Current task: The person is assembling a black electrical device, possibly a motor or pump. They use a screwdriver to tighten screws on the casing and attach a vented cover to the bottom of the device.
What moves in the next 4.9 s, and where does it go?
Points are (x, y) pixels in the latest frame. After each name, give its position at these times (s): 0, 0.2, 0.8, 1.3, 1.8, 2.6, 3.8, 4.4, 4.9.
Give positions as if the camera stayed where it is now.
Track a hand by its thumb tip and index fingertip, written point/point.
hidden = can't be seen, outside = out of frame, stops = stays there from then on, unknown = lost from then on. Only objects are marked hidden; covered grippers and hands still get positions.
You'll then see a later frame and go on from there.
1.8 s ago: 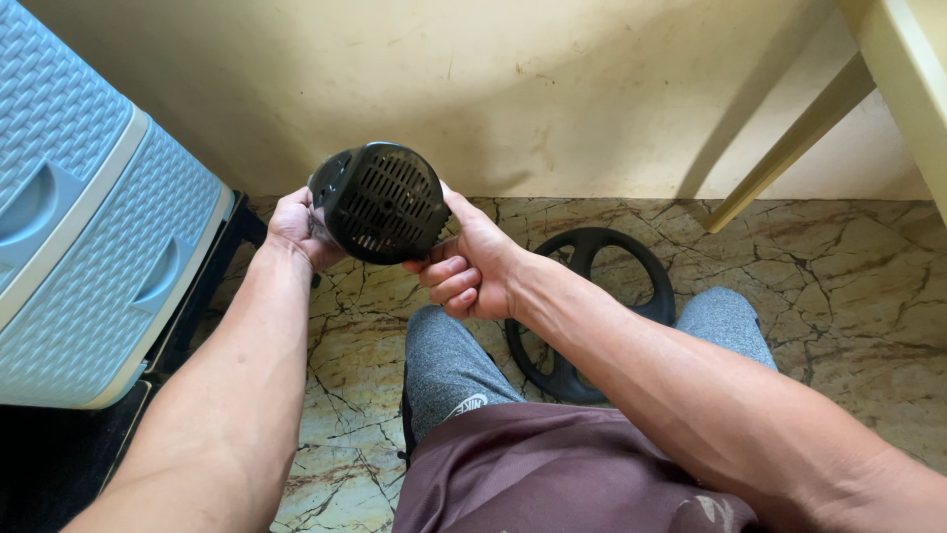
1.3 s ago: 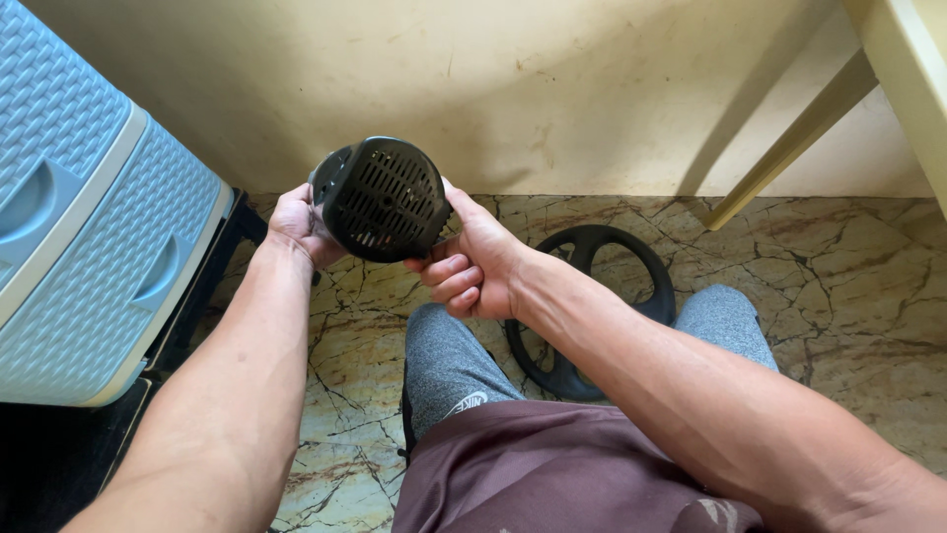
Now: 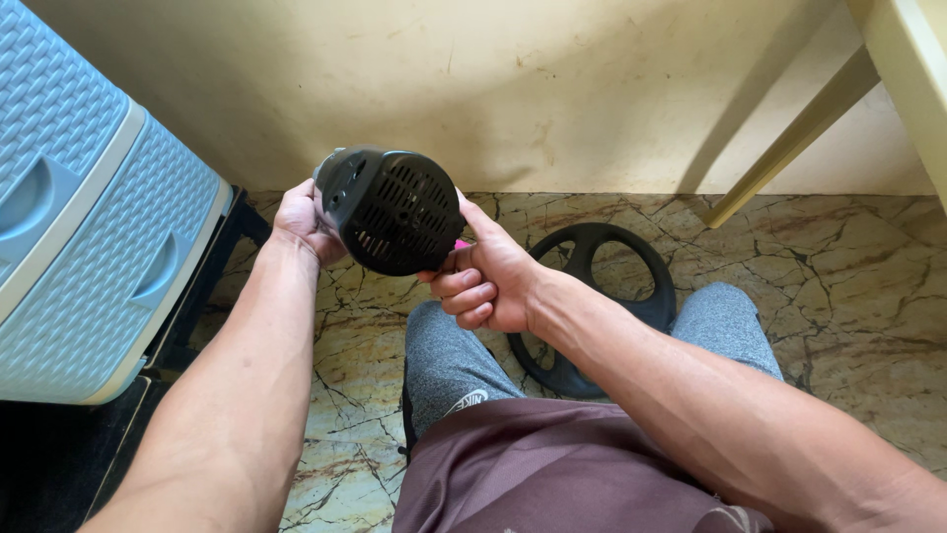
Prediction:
black vented motor cover: (391, 210) (395, 199) (404, 162) (414, 161) (430, 181) (522, 205) (570, 142) (549, 112) (549, 99)
black and pink fan stand with motor: (570, 303) (570, 304) (552, 307) (556, 307) (558, 310) (567, 301) (551, 229) (552, 214) (552, 213)
small metal screw: hidden hidden hidden hidden hidden hidden (637, 214) (601, 179) (609, 165)
left hand: (329, 175)/(335, 181) (329, 169)/(334, 178) (341, 146)/(374, 154) (348, 149)/(378, 144) (358, 148)/(380, 143) (434, 154)/(456, 149) (496, 82)/(529, 87) (488, 64)/(498, 73) (518, 98)/(487, 72)
right hand: (459, 184)/(433, 275) (461, 176)/(435, 265) (459, 157)/(443, 227) (475, 153)/(459, 228) (516, 163)/(477, 251) (616, 205)/(594, 264) (664, 126)/(614, 199) (620, 83)/(584, 154) (629, 70)/(582, 131)

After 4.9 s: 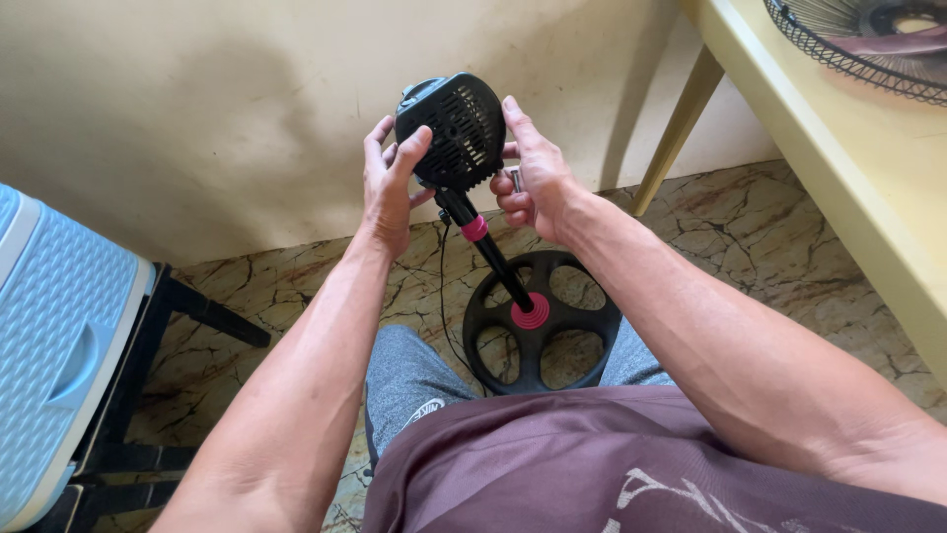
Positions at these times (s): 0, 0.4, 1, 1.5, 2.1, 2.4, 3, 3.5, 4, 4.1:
black vented motor cover: (451, 132) (455, 114) (463, 104) (461, 95) (452, 114) (455, 131) (453, 134) (456, 144) (458, 162) (461, 168)
black and pink fan stand with motor: (476, 232) (479, 228) (482, 223) (480, 218) (482, 223) (481, 225) (483, 222) (484, 228) (489, 242) (492, 248)
small metal screw: (516, 181) (528, 175) (535, 175) (530, 175) (525, 176) (525, 186) (525, 195) (530, 205) (528, 222) (530, 229)
left hand: (420, 135)/(392, 116) (425, 115)/(399, 108) (433, 105)/(400, 101) (428, 96)/(401, 93) (420, 122)/(401, 102) (427, 140)/(394, 111) (429, 150)/(400, 120) (430, 164)/(402, 129) (440, 191)/(402, 143) (441, 202)/(402, 149)
right hand: (512, 97)/(488, 155) (528, 107)/(505, 147) (517, 110)/(502, 150) (509, 104)/(495, 148) (506, 113)/(489, 165) (502, 122)/(494, 176) (505, 135)/(491, 186) (511, 138)/(500, 194) (511, 149)/(502, 212) (513, 156)/(503, 218)

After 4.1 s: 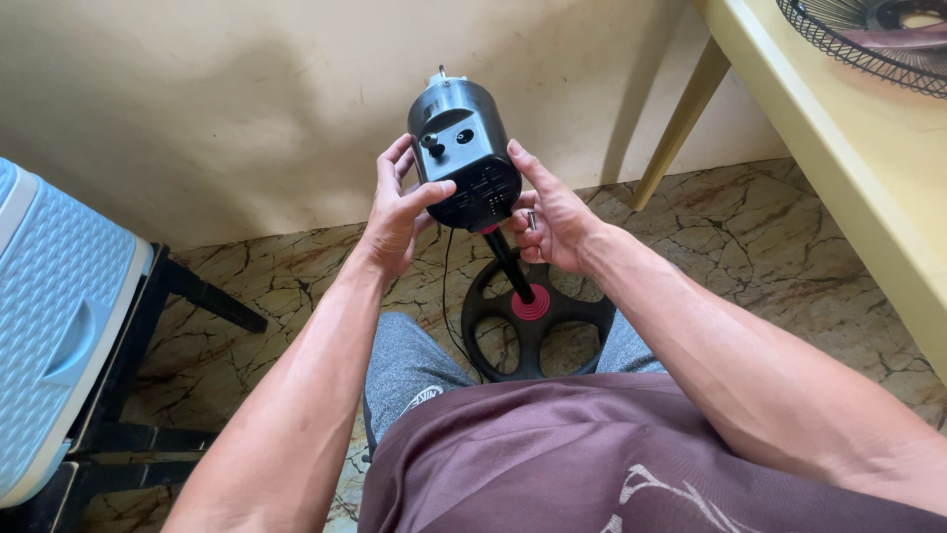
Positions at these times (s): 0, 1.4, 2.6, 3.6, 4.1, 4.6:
black vented motor cover: (465, 155) (466, 240) (478, 228) (478, 204) (478, 191) (492, 248)
black and pink fan stand with motor: (493, 237) (517, 323) (522, 319) (510, 294) (511, 281) (464, 142)
small metal screw: (531, 219) (545, 296) (567, 275) hidden hidden hidden
left hand: (444, 188)/(406, 135) (468, 302)/(400, 220) (430, 230)/(403, 192) (447, 198)/(412, 161) (435, 122)/(424, 132) (429, 135)/(423, 139)
right hand: (517, 145)/(505, 207) (537, 275)/(539, 300) (545, 230)/(556, 274) (510, 181)/(544, 242) (516, 155)/(536, 228) (553, 228)/(561, 298)

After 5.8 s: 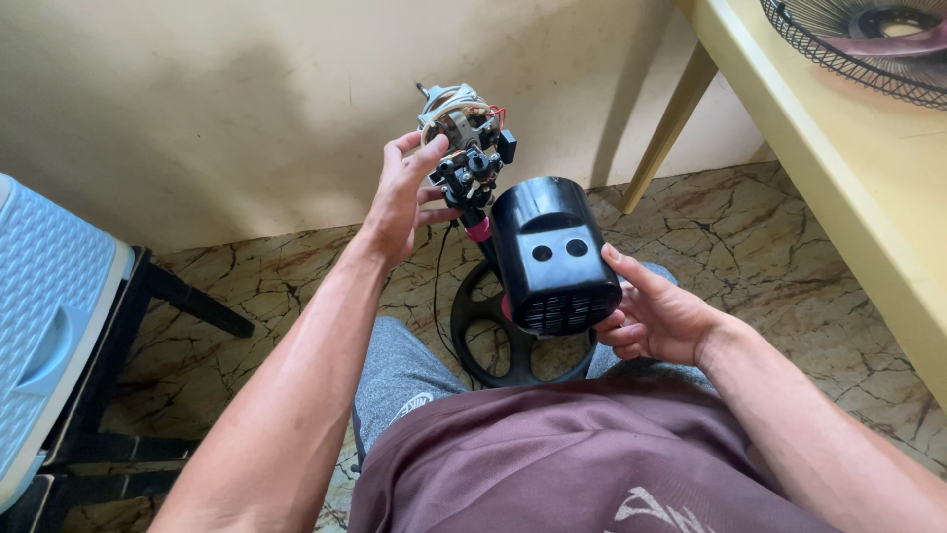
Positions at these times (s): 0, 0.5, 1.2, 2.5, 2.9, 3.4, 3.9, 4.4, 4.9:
black vented motor cover: (553, 256) (554, 263) (550, 267) (487, 203) (484, 183) (486, 173) (471, 175) (464, 185) (482, 187)
black and pink fan stand with motor: (468, 181) (469, 182) (468, 185) (511, 297) (501, 279) (498, 271) (497, 269) (501, 281) (501, 283)
left hand: (442, 147)/(425, 135) (460, 163)/(425, 131) (463, 166)/(420, 127) (407, 137)/(442, 127) (423, 142)/(433, 121) (432, 142)/(424, 122) (417, 140)/(425, 133) (390, 118)/(412, 135) (425, 129)/(430, 113)
right hand: (615, 248)/(615, 307) (612, 253)/(610, 312) (609, 259)/(612, 318) (548, 178)/(560, 245) (541, 136)/(545, 221) (534, 130)/(546, 209) (515, 133)/(536, 210) (510, 150)/(534, 221) (528, 152)/(549, 224)

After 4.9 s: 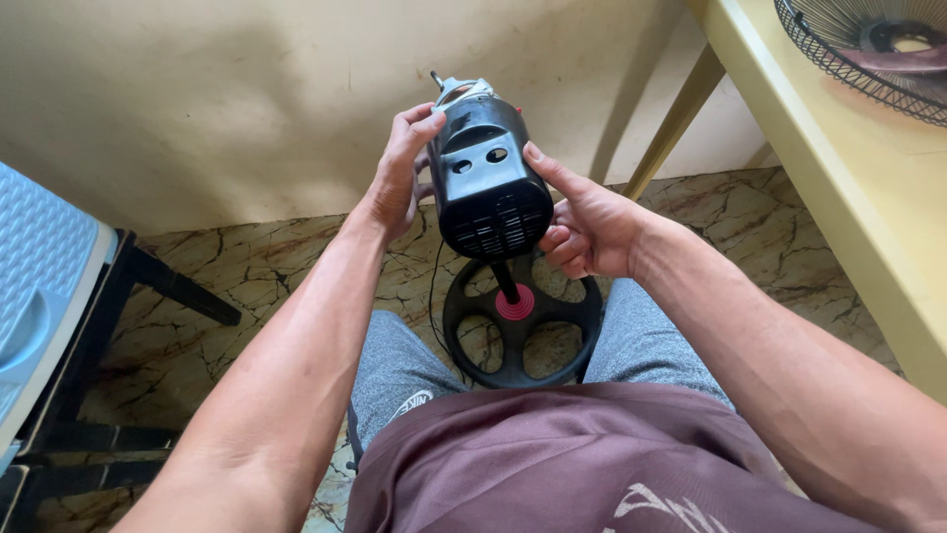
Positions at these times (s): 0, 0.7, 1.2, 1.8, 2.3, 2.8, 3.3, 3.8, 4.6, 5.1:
black vented motor cover: (490, 179) (502, 201) (513, 207) (584, 208) (593, 197) (570, 200) (535, 206) (541, 200) (550, 192) (543, 187)
black and pink fan stand with motor: (503, 277) (506, 295) (513, 300) (523, 264) (526, 250) (508, 257) (489, 280) (492, 265) (495, 288) (497, 289)
left hand: (435, 118)/(437, 103) (436, 126)/(434, 134) (463, 128)/(461, 117) (553, 122)/(550, 112) (549, 111)/(554, 105) (524, 123)/(521, 127) (492, 132)/(493, 133) (514, 144)/(482, 136) (536, 160)/(483, 147) (540, 171)/(482, 149)
right hand: (539, 145)/(555, 219) (556, 174)/(571, 242) (569, 184)/(584, 248) (646, 198)/(642, 261) (655, 184)/(653, 249) (632, 184)/(630, 249) (590, 186)/(589, 256) (599, 175)/(599, 242) (608, 179)/(606, 220) (570, 192)/(572, 186)

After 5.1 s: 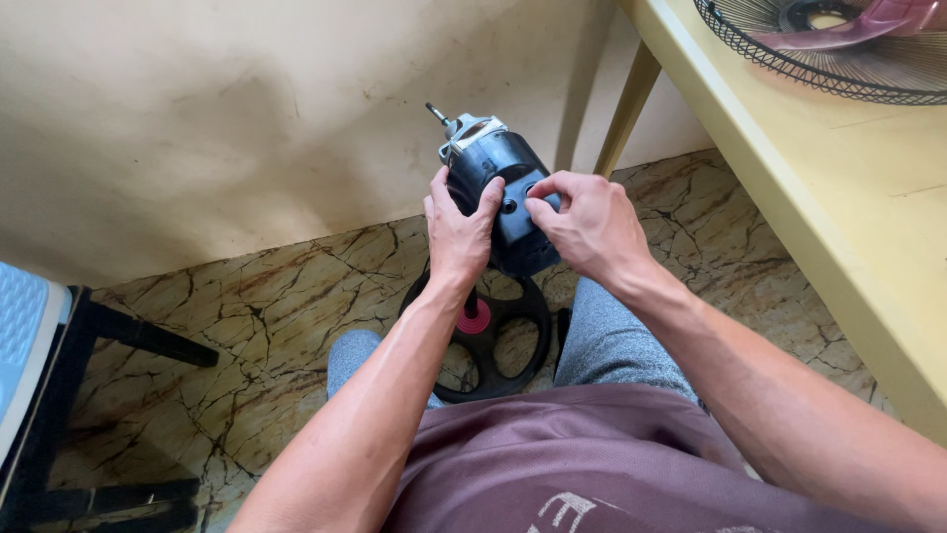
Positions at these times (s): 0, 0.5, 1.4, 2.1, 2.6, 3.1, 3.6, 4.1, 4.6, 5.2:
black vented motor cover: (506, 200) (508, 202) (506, 193) (508, 195) (510, 183) (503, 174) (516, 177) (503, 177) (516, 193) (525, 201)
black and pink fan stand with motor: (472, 306) (474, 314) (489, 336) (488, 334) (492, 320) (484, 302) (480, 280) (472, 259) (485, 270) (491, 278)
small metal screw: hidden hidden hidden hidden (588, 256) (578, 260) (568, 264) (543, 265) (540, 275) (549, 284)
left hand: (501, 184)/(442, 166) (498, 202)/(445, 164) (497, 214)/(458, 175) (489, 196)/(452, 202) (492, 172)/(469, 198) (508, 184)/(473, 145) (517, 168)/(494, 157) (496, 153)/(471, 143) (505, 150)/(477, 141) (520, 156)/(487, 152)
right hand: (532, 205)/(535, 197) (518, 199)/(542, 203) (518, 219)/(537, 215) (546, 198)/(540, 190) (572, 225)/(574, 219) (526, 228)/(532, 241) (544, 221)/(547, 231) (557, 209)/(529, 235) (569, 213)/(529, 249) (575, 220)/(534, 260)

